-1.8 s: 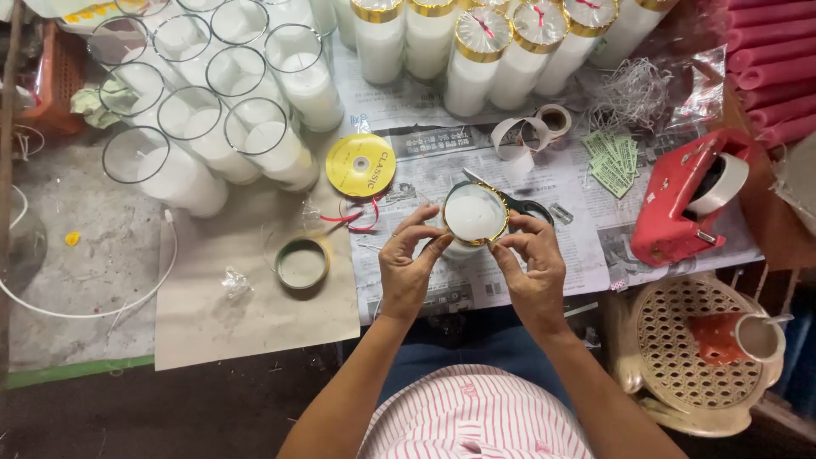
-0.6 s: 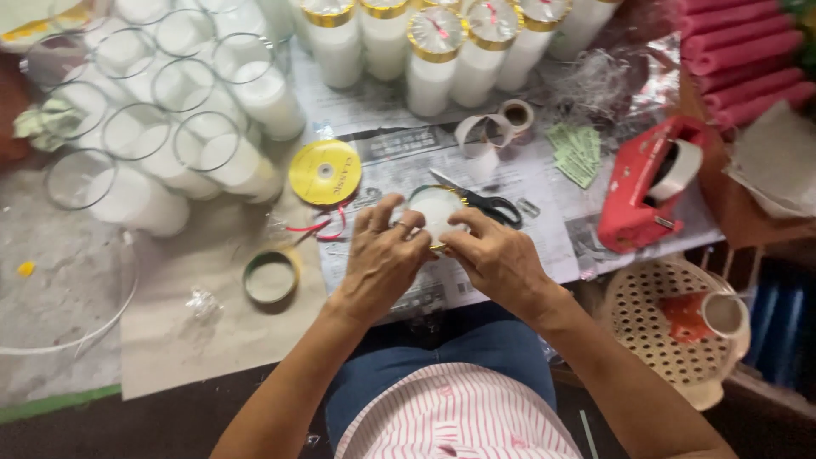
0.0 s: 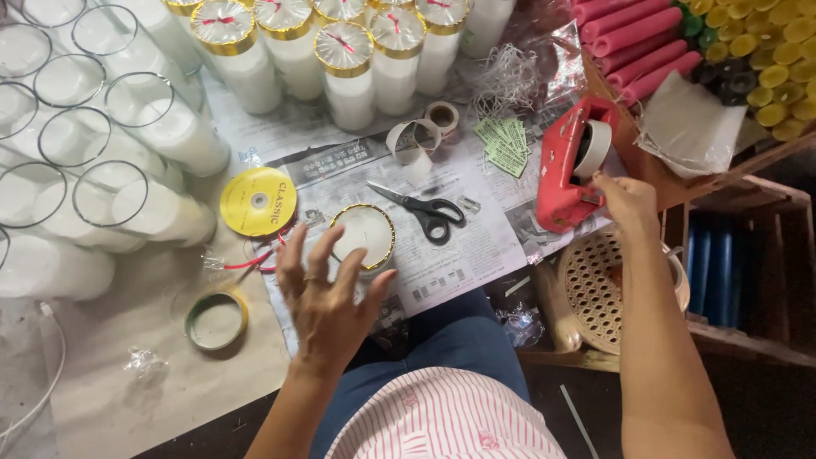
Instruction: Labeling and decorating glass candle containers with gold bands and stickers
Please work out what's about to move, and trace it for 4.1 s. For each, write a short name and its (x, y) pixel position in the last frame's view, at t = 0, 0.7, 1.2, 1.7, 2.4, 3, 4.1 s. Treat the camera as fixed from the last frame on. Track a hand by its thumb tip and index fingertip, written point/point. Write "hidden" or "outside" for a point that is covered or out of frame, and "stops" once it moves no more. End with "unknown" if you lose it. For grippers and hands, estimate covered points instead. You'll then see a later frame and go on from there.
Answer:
piece of clear tape: (590, 182) (551, 235) (422, 271) (401, 268) (389, 268) (385, 256) (381, 261)
left hand: (394, 271)/(363, 256) (340, 274)/(325, 259) (406, 272)/(331, 213) (380, 292)/(375, 294) (368, 276)/(362, 274) (364, 261)/(357, 260) (379, 256)/(371, 261)
right hand: (595, 175)/(592, 189) (556, 225)/(560, 231) (433, 262)/(425, 277) (423, 254)/(417, 263) (411, 260)/(414, 255) (407, 247)/(410, 243) (382, 257)/(387, 256)

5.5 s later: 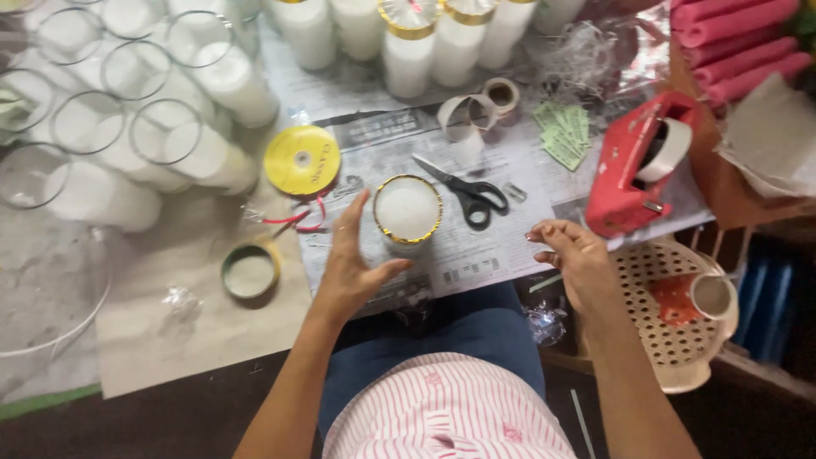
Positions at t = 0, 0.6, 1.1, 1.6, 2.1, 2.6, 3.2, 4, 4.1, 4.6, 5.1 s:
clear plastic wrapping sheet: hidden hidden hidden hidden hidden hidden hidden (777, 125) (756, 118) (790, 116) outside
piece of clear tape: (525, 237) (414, 275) (404, 266) (404, 243) (417, 233) (417, 235) hidden hidden hidden hidden hidden
left hand: (408, 265)/(363, 191) (403, 283)/(400, 279) (381, 268)/(379, 264) (385, 234)/(378, 230) (396, 228)/(382, 223) (406, 243)/(415, 233) (419, 248)/(420, 222) (336, 274)/(329, 259) (337, 274)/(330, 258) (340, 281)/(333, 268) (340, 269)/(336, 256)
right hand: (549, 228)/(539, 228) (440, 264)/(427, 274) (424, 270)/(422, 267) (425, 247)/(428, 244) (439, 235)/(461, 219) (423, 243)/(417, 238) (659, 151)/(641, 136) (760, 143)/(759, 150) (758, 132)/(757, 138) unknown

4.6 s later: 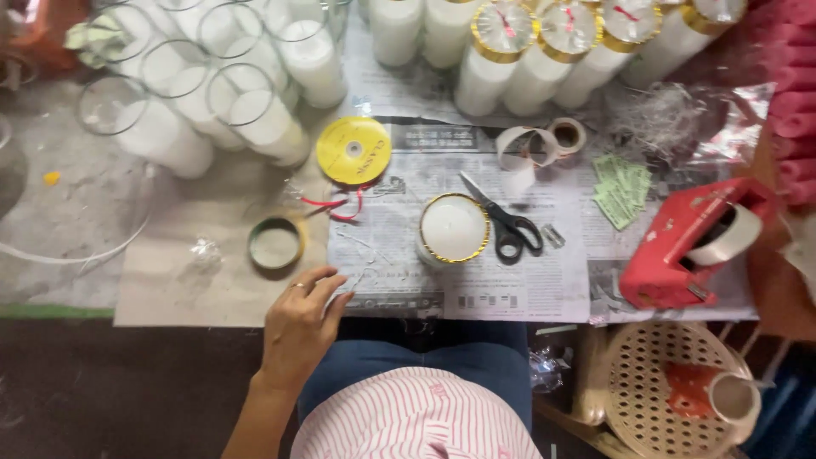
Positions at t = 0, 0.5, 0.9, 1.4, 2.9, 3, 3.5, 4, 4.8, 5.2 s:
glass candle with gold band: (453, 231) (453, 231) (453, 231) (453, 231) (453, 231) (453, 231) (453, 231) (453, 231) (453, 231) (437, 249)
clear plastic wrapping sheet: outside outside outside outside (466, 370) (450, 343) (422, 348) (431, 357) (410, 366) (335, 291)
left hand: (347, 294)/(343, 279) (350, 283)/(348, 269) (314, 283)/(312, 274) (358, 272)/(357, 262) (405, 324)/(392, 339) (413, 330)/(394, 344) (409, 362)/(395, 334) (404, 395)/(411, 402) (376, 386)/(385, 374) (257, 281)/(282, 279)

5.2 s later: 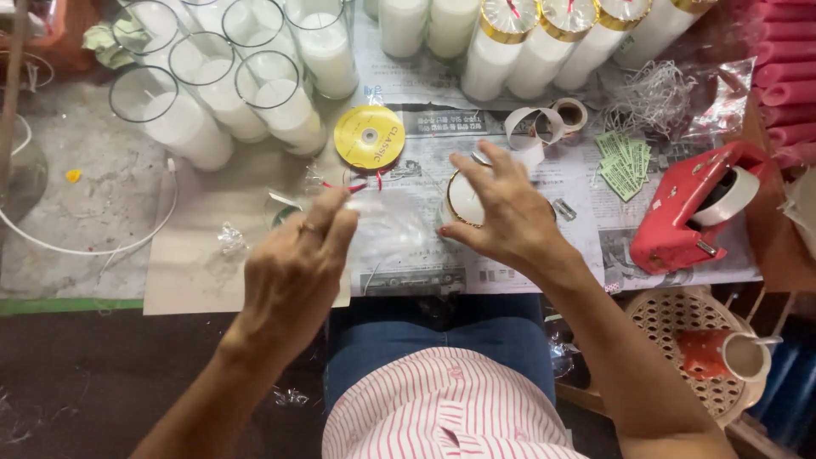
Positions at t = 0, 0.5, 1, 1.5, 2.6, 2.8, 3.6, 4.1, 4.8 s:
glass candle with gold band: (469, 201) (566, 188) (493, 214) (468, 185) (468, 185) (468, 185) (468, 185) (468, 187) (462, 200)
clear plastic wrapping sheet: (389, 229) (390, 203) hidden hidden (468, 151) (474, 156) (484, 132) (460, 127) (443, 194)
black-handled scissors: (523, 201) (523, 201) (523, 201) (523, 201) (523, 201) (523, 201) (523, 201) (555, 193) (548, 186)
left hand: (316, 224)/(343, 217) (433, 214)/(441, 198) (451, 239)/(451, 186) (419, 198)/(421, 155) (421, 147)/(415, 117) (442, 209)/(478, 125) (494, 197)/(476, 185) (479, 130)/(467, 148) (379, 143)/(390, 172)
right hand: (445, 230)/(458, 160) (595, 208)/(647, 172) (505, 243)/(550, 201) (463, 178)/(478, 127) (525, 147)/(517, 136) (521, 196)/(499, 134) (541, 167)/(535, 170) (523, 216)/(520, 202) (539, 197)/(535, 199)

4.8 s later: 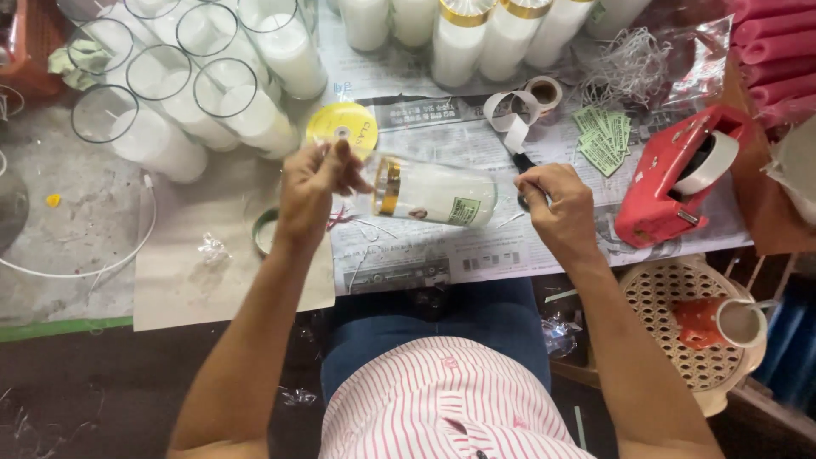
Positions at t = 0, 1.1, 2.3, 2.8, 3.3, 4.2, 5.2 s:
glass candle with gold band: (433, 194) (442, 206) (445, 209) (446, 214) (448, 216) (451, 209) (449, 206)
clear plastic wrapping sheet: (414, 189) (421, 205) (445, 204) (447, 209) (448, 211) (452, 206) (449, 203)
piece of clear tape: hidden hidden hidden hidden hidden (693, 221) (510, 211)
left hand: (345, 142)/(361, 171) (324, 176)/(314, 186) (411, 211)/(407, 201) (410, 218)/(402, 216) (405, 208)/(412, 198) (406, 238)/(417, 195) (406, 239)/(415, 193)
right hand: (519, 184)/(514, 186) (524, 189)/(524, 190) (480, 213)/(484, 198) (490, 208)/(497, 206) (492, 201)/(501, 205) (707, 223)/(703, 223) (519, 212)/(519, 204)

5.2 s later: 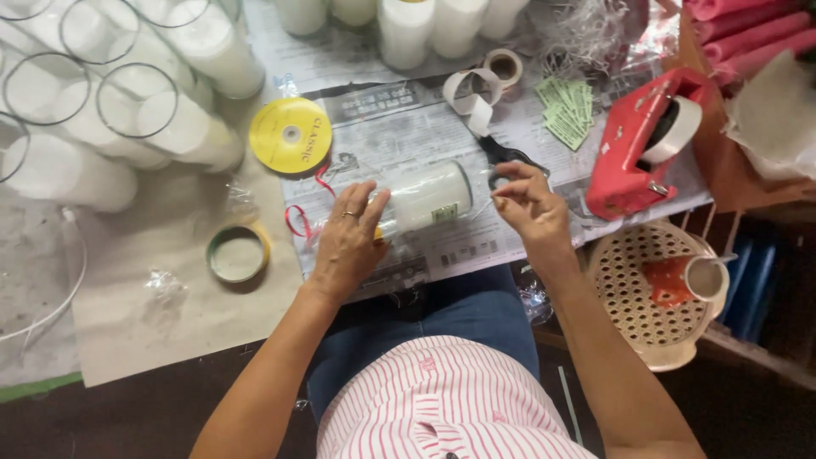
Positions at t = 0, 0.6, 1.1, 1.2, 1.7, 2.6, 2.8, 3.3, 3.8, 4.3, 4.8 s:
glass candle with gold band: (423, 200) (421, 203) (423, 201) (424, 203) (424, 201) (424, 202) (423, 203) (415, 204) (404, 206) (417, 201) (449, 189)
clear plastic wrapping sheet: (423, 198) (421, 199) (423, 198) (424, 200) (425, 199) (424, 200) (424, 201) (415, 201) (400, 204) (414, 198) (442, 197)
piece of clear tape: (488, 201) (441, 163) hidden hidden hidden hidden hidden hidden hidden hidden hidden
piece of clear tape: hidden hidden hidden hidden hidden (666, 188) (649, 196) (442, 207) (385, 197) hidden hidden
left hand: (382, 239)/(386, 193) (382, 242)/(381, 197) (385, 238)/(381, 199) (389, 240)/(381, 199) (387, 237)/(382, 195) (386, 240)/(381, 192) (387, 240)/(381, 192) (393, 242)/(379, 195) (395, 240)/(363, 194) (398, 251)/(382, 191) (447, 181)/(430, 164)
right hand: (498, 201)/(497, 194) (445, 162)/(454, 145) (683, 180)/(679, 176) (675, 181)/(669, 182) (658, 210)/(660, 211) (680, 188)/(682, 191) (664, 196)/(664, 196) (448, 229)/(446, 214) (387, 210)/(394, 182) (420, 218)/(417, 218) (431, 214)/(429, 208)

